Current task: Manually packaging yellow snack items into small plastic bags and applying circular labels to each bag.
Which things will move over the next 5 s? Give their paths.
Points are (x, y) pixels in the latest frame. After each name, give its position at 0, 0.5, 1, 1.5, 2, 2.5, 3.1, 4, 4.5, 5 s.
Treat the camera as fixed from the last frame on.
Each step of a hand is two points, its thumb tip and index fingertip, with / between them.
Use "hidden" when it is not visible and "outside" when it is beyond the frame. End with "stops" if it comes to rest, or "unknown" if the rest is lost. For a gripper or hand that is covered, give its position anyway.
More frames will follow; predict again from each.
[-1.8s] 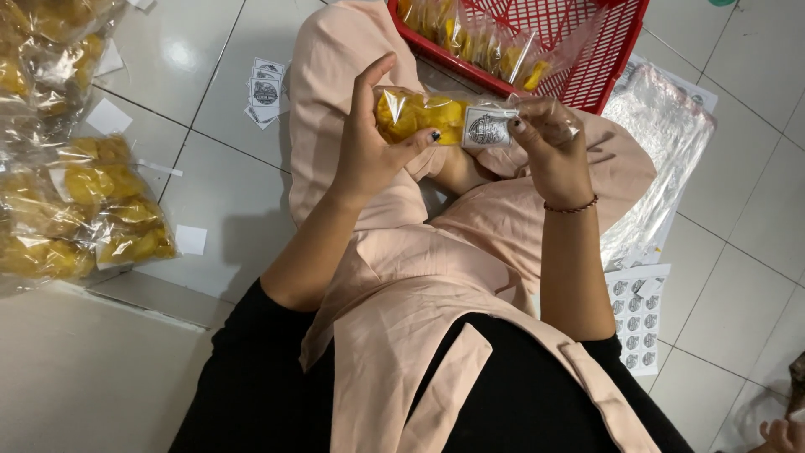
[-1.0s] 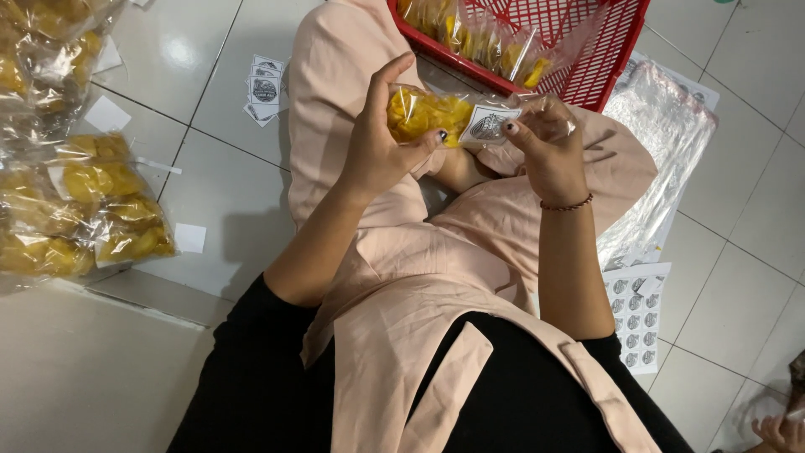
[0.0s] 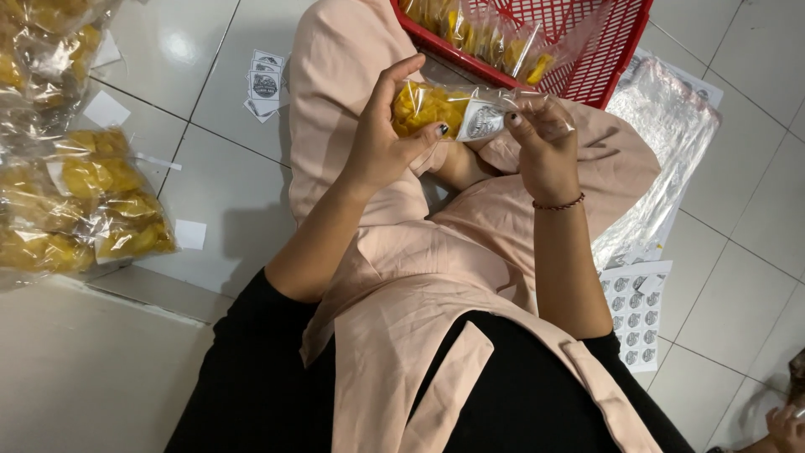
labeled clear bag of yellow chips: (450, 113) (451, 114) (451, 115) (420, 96) (437, 110) (413, 105) (412, 122) (465, 206) (455, 165) (533, 152)
left hand: (437, 133)/(423, 65) (432, 134)/(423, 69) (433, 136)/(429, 72) (392, 99)/(378, 47) (411, 113)/(404, 67) (389, 107)/(381, 63) (392, 107)/(396, 80) (482, 172)/(490, 158) (446, 145)/(462, 158) (497, 154)/(515, 146)
right hand: (512, 121)/(518, 108) (504, 125)/(515, 107) (497, 124)/(521, 103) (607, 129)/(615, 128) (557, 151)/(571, 117) (537, 174)/(550, 164) (560, 178)/(571, 150) (504, 178)/(498, 171) (543, 169)/(541, 159) (472, 184)/(503, 139)

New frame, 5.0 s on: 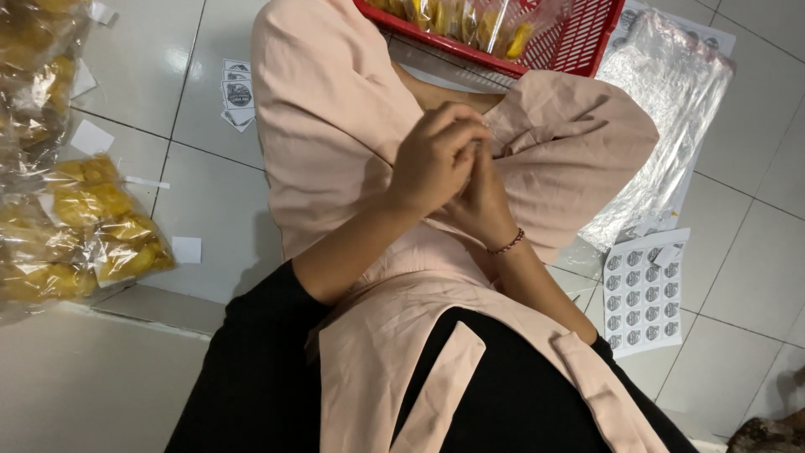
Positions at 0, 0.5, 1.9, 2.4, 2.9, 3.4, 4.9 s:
labeled clear bag of yellow chips: (510, 136) (585, 115) (587, 50) (570, 46) (552, 47) (552, 28) (519, 69)
left hand: (468, 144)/(485, 135) (514, 71)/(531, 34) (529, 44)/(545, 24) (525, 59)/(529, 41) (515, 51)/(543, 7) (531, 59)/(550, 12) outside
right hand: (446, 177)/(474, 127) (594, 106)/(603, 94) (583, 50)/(596, 40) (574, 47)/(587, 34) (558, 61)/(562, 44) (545, 58)/(544, 43) (578, 48)/(587, 41)

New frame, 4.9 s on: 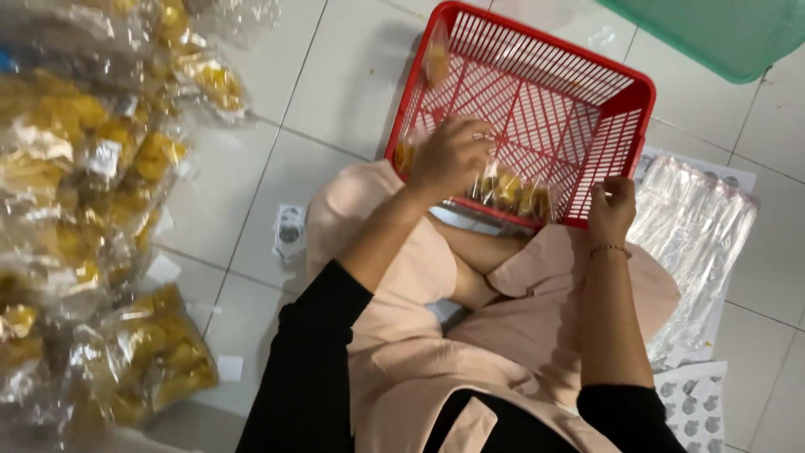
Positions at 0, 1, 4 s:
red plastic basket: (522, 123) (523, 107) (513, 111)
bunch of small yellow chip bags: hidden outside (543, 69)
left hand: (484, 155)/(491, 149) (437, 124)/(410, 88) (427, 118)/(407, 86)
right hand: (599, 187)/(607, 180) outside (622, 28)/(624, 25)

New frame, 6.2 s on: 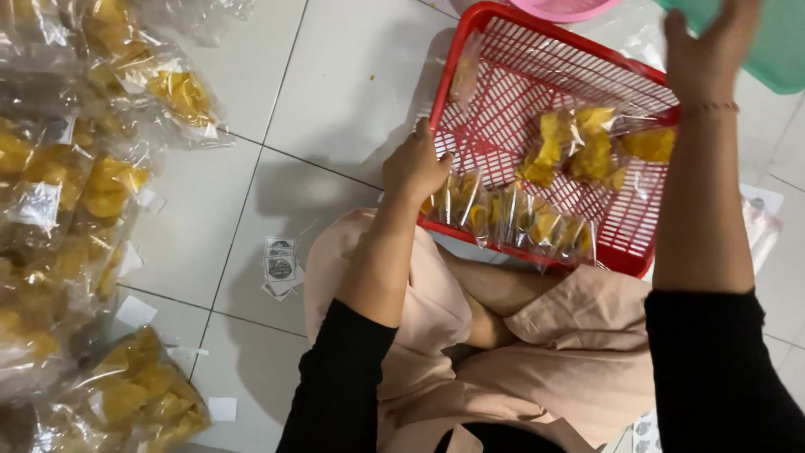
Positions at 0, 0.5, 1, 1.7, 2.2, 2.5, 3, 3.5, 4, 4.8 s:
red plastic basket: (553, 141) (561, 143) (574, 188) stops
unlabeled clear bag of yellow chips: hidden hidden (652, 129) outside outside outside outside outside outside outside
left hand: (443, 156)/(425, 131) (432, 146)/(424, 134) (536, 189)/(498, 118) (548, 407)/(575, 402) outside outside outside (283, 315)/(269, 307) (299, 299)/(287, 294) (291, 322)/(297, 317)

